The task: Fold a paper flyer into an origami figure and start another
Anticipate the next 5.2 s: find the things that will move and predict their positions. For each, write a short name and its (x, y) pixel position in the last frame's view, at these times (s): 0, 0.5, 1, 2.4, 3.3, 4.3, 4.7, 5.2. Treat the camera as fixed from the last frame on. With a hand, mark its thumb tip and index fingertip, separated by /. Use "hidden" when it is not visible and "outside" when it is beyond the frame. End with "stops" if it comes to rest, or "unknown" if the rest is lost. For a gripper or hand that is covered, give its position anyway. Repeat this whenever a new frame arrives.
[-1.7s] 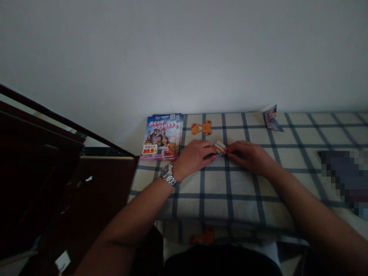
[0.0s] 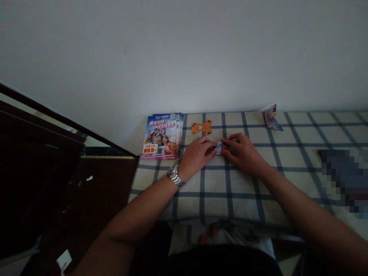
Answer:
right hand: (224, 152)/(220, 141) (224, 153)/(222, 144) (225, 154)/(223, 146) (226, 149)/(228, 144) (224, 149)/(224, 149) (229, 145)/(229, 146) stops

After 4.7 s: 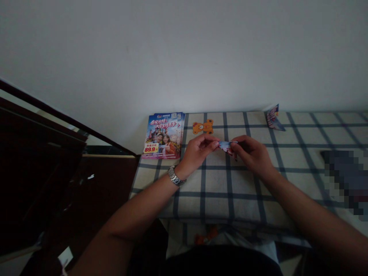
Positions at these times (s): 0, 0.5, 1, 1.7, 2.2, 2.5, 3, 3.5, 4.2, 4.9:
left hand: (220, 144)/(218, 142) (219, 144)/(216, 143) (218, 143)/(214, 143) (217, 142)/(215, 141) (217, 141)/(215, 142) (219, 143)/(215, 144) (224, 150)/(227, 148) (224, 150)/(226, 148) (222, 145)/(221, 144) (223, 150)/(220, 148)
right hand: (231, 145)/(231, 146) (232, 144)/(232, 145) (231, 144)/(231, 145) (232, 144)/(232, 145) (232, 144)/(232, 145) (230, 144)/(231, 146) (227, 149)/(226, 150) (226, 149)/(226, 151) (227, 148)/(224, 145) (227, 151)/(227, 154)

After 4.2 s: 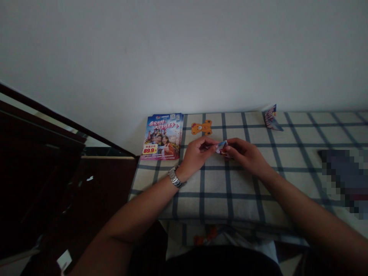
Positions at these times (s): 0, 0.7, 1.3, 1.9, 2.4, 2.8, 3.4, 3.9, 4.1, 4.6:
left hand: (220, 146)/(219, 145) (221, 151)/(218, 149) (219, 147)/(215, 147) (220, 147)/(215, 149) (217, 144)/(211, 145) (218, 145)/(212, 145) (218, 144)/(212, 145) (218, 145)/(217, 143) (217, 145)/(215, 144) (216, 144)/(214, 143)
right hand: (225, 149)/(222, 145) (225, 151)/(225, 155) (224, 151)/(223, 150) (226, 148)/(225, 149) (229, 145)/(226, 145) (230, 144)/(228, 146) (232, 142)/(228, 142) (230, 143)/(228, 143) (230, 143)/(227, 143) (233, 142)/(233, 142)

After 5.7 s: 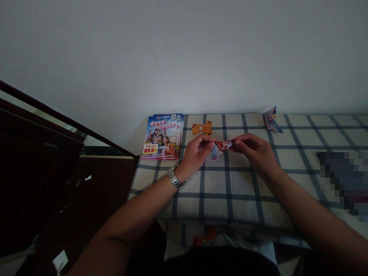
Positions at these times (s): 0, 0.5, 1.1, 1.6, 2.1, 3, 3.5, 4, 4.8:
left hand: (216, 144)/(214, 143) (217, 144)/(215, 144) (219, 146)/(217, 144) (220, 147)/(218, 146) (222, 150)/(220, 149) (222, 147)/(219, 149) (220, 145)/(217, 148) (222, 146)/(218, 148) (218, 144)/(215, 146)
right hand: (235, 144)/(234, 141) (235, 141)/(234, 142) (230, 145)/(230, 145) (230, 145)/(231, 148) (228, 147)/(231, 150) (225, 151)/(226, 154) (224, 151)/(222, 152) (223, 153)/(224, 157) (222, 155)/(222, 163)

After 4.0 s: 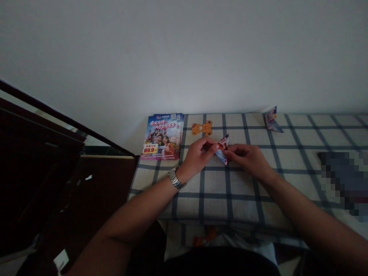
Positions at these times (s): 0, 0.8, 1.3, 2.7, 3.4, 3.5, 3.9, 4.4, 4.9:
folded colorful paper flyer: (223, 150) (221, 148) (222, 149) (219, 149) (220, 154) stops
right hand: (223, 153)/(224, 157) (222, 155)/(222, 163) (223, 153)/(223, 160) (221, 158)/(221, 165) (226, 150)/(226, 148) (227, 149)/(227, 148) (226, 148)/(227, 154) (228, 146)/(225, 153) (224, 153)/(226, 159)

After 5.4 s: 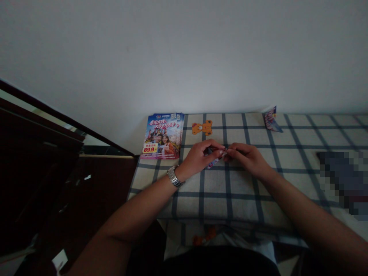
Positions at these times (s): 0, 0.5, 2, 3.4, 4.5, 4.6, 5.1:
folded colorful paper flyer: (219, 156) (219, 153) (222, 145) (222, 147) stops
left hand: (223, 152)/(223, 150) (223, 151)/(224, 148) (220, 150)/(222, 144) (221, 152)/(221, 149) (223, 153)/(223, 140) stops
right hand: (226, 151)/(228, 160) (227, 148)/(228, 156) (228, 149)/(224, 148) (225, 151)/(222, 147) stops

